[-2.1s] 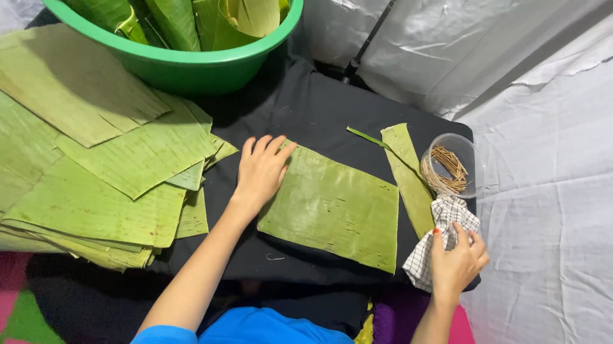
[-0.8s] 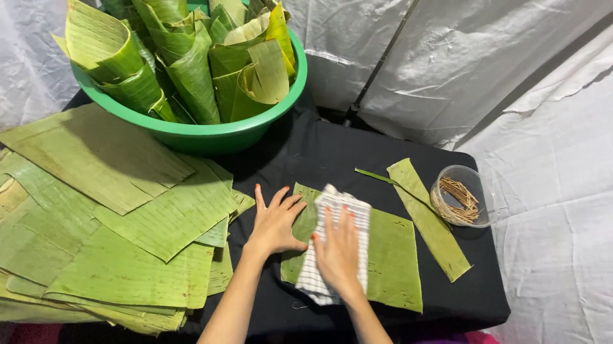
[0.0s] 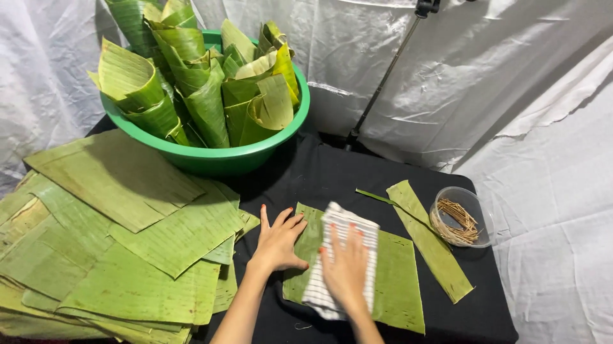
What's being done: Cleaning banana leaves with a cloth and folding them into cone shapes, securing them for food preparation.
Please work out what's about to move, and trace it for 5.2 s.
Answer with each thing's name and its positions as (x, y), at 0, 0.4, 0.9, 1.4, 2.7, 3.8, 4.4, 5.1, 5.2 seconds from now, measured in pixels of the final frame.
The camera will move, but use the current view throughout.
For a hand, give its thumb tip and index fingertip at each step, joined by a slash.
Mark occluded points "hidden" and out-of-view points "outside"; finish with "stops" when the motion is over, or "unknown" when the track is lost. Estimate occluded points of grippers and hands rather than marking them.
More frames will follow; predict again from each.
white checkered cloth: (342, 260) (382, 272) (346, 261) (345, 261) (365, 261) (450, 289) (459, 313) stops
green banana leaf sheet: (356, 268) (350, 270) (358, 271) (355, 267) (345, 267) (352, 265) (347, 265) (382, 239) (385, 250)
left hand: (305, 267)/(303, 223) (305, 269)/(304, 224) (300, 271)/(302, 224) (300, 270)/(300, 225) (299, 274)/(299, 226) (301, 252)/(294, 207) (300, 233)/(296, 216) (311, 227)/(311, 216) (308, 243)/(315, 232)
right hand: (324, 249)/(336, 226) (361, 257)/(374, 236) (319, 251)/(331, 226) (317, 249)/(330, 227) (350, 257)/(358, 234) (459, 279)/(453, 264) (398, 274)/(421, 257) (463, 269)/(468, 259) (460, 274)/(464, 263)

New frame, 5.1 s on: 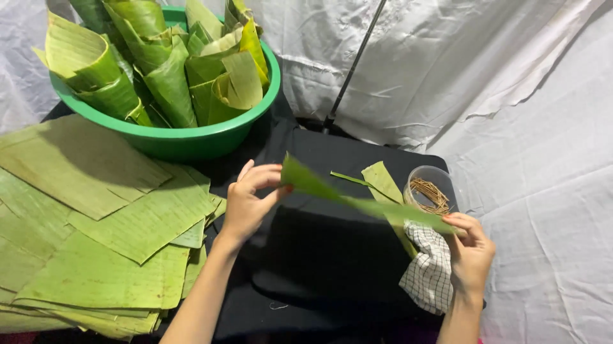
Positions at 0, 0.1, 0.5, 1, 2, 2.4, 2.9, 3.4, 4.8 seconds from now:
white checkered cloth: (428, 268) (428, 268) (428, 268) (425, 242) (283, 209) (344, 209) (296, 211) (325, 214) (426, 234)
green banana leaf sheet: (359, 203) (363, 214) (338, 224) (335, 229) (337, 230) (325, 227) (344, 230) (318, 228) (332, 227)
left hand: (287, 194)/(287, 182) (285, 210)/(291, 198) (272, 234)/(279, 231) (278, 263)/(284, 199) (280, 261)/(275, 202) (279, 262)/(276, 199) (279, 262)/(275, 202) (280, 262)/(276, 200) (283, 238)/(278, 193)
right hand: (439, 229)/(444, 220) (436, 234)/(440, 224) (410, 252)/(400, 243) (430, 244)/(438, 224) (285, 220)/(287, 201) (354, 217)/(357, 200) (286, 216)/(289, 197) (318, 214)/(322, 195) (455, 238)/(452, 216)

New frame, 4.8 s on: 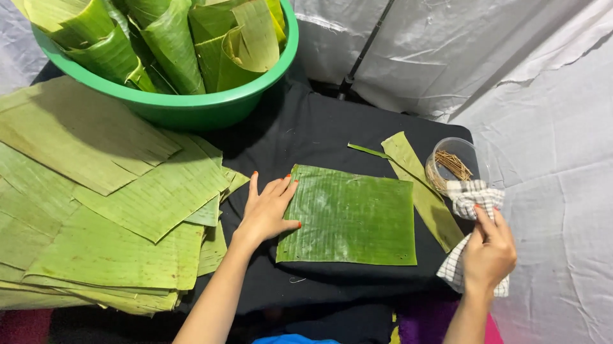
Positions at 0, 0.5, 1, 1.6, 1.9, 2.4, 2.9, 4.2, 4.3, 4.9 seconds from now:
green banana leaf sheet: (349, 216) (352, 221) (351, 222) (351, 215) (395, 207) (360, 223) (352, 227) (365, 226) (364, 228) (349, 217)
left hand: (298, 226)/(293, 181) (304, 210)/(295, 176) (297, 200)/(294, 172) (305, 186)/(306, 179) (322, 188)/(327, 177) (294, 243)/(307, 238) (294, 219)/(296, 196) (315, 215)/(304, 222) (317, 210)/(308, 218) (317, 207)/(298, 218)
right hand: (477, 229)/(476, 207) (398, 223)/(410, 207) (391, 226)/(417, 208) (417, 209)/(424, 202) (470, 218)/(479, 212) (430, 261)/(425, 249) (430, 247)/(425, 232) (412, 236)/(417, 224) (412, 234)/(415, 224) (388, 252)/(379, 224)

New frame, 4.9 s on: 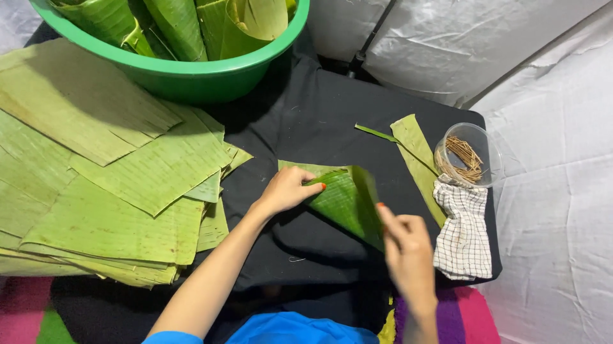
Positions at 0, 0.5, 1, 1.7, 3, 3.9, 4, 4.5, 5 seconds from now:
green banana leaf sheet: (350, 199) (346, 198) (346, 201) (358, 196) (336, 186) (338, 180) (335, 178) (330, 181) (337, 185)
left hand: (318, 187)/(298, 196) (326, 184)/(299, 197) (327, 191)/(310, 197) (314, 196)/(325, 179) (324, 178)/(327, 189) (322, 179)/(325, 194) (321, 177)/(323, 194) (322, 180)/(327, 193) (334, 191)/(324, 210)
right hand: (387, 236)/(380, 208) (345, 235)/(338, 210) (340, 247)/(369, 191) (366, 231)/(379, 199) (335, 227)/(358, 197) (329, 242)/(359, 187) (332, 238)/(361, 187) (342, 227)/(362, 187) (341, 228)/(362, 189)

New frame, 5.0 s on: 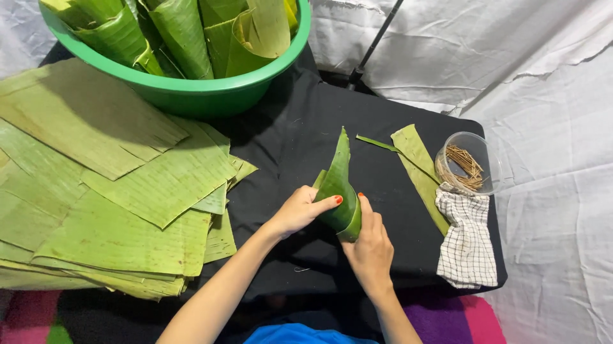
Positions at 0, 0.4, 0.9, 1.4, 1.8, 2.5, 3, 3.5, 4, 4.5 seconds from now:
green banana leaf sheet: (338, 193) (348, 205) (349, 205) (344, 203) (341, 210) (347, 192) (340, 203) (341, 205) (340, 208) (345, 207)
left hand: (336, 199)/(326, 217) (320, 186)/(311, 144) (320, 186)/(324, 181) (321, 192)/(323, 189) (316, 195)/(316, 193) (318, 187)/(319, 189) (320, 187)/(323, 181) (326, 192)/(323, 180) (325, 198)/(325, 189) (318, 199)/(325, 198)
right hand: (344, 236)/(363, 196) (356, 253)/(359, 212) (355, 250)/(361, 208) (351, 249)/(361, 202) (344, 251)/(367, 197) (357, 233)/(368, 200) (348, 242)/(363, 201) (339, 245)/(361, 199) (340, 247)/(362, 200) (346, 238)/(370, 198)

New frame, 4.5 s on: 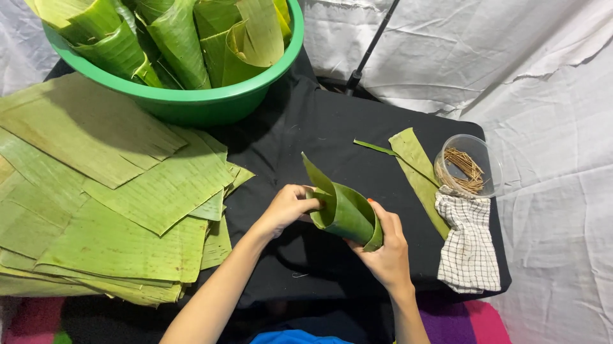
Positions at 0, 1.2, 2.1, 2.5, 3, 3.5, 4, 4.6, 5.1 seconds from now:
green banana leaf sheet: (345, 210) (336, 216) (351, 197) (362, 206) (372, 208) (369, 218) (361, 207) (369, 200) (369, 190)
left hand: (318, 204)/(325, 202) (315, 196)/(315, 181) (344, 229)/(343, 175) (351, 220)/(369, 164) (320, 201)/(349, 145) (345, 206)/(344, 205) (347, 199)/(339, 205) (356, 210)/(355, 201) (367, 208)/(355, 180)
right hand: (347, 242)/(370, 201) (339, 255)/(360, 205) (349, 244)/(356, 217) (365, 248)/(346, 233) (384, 245)/(353, 232) (381, 249)/(355, 232) (366, 234)/(381, 212) (366, 224)/(377, 212) (382, 220)/(395, 205)

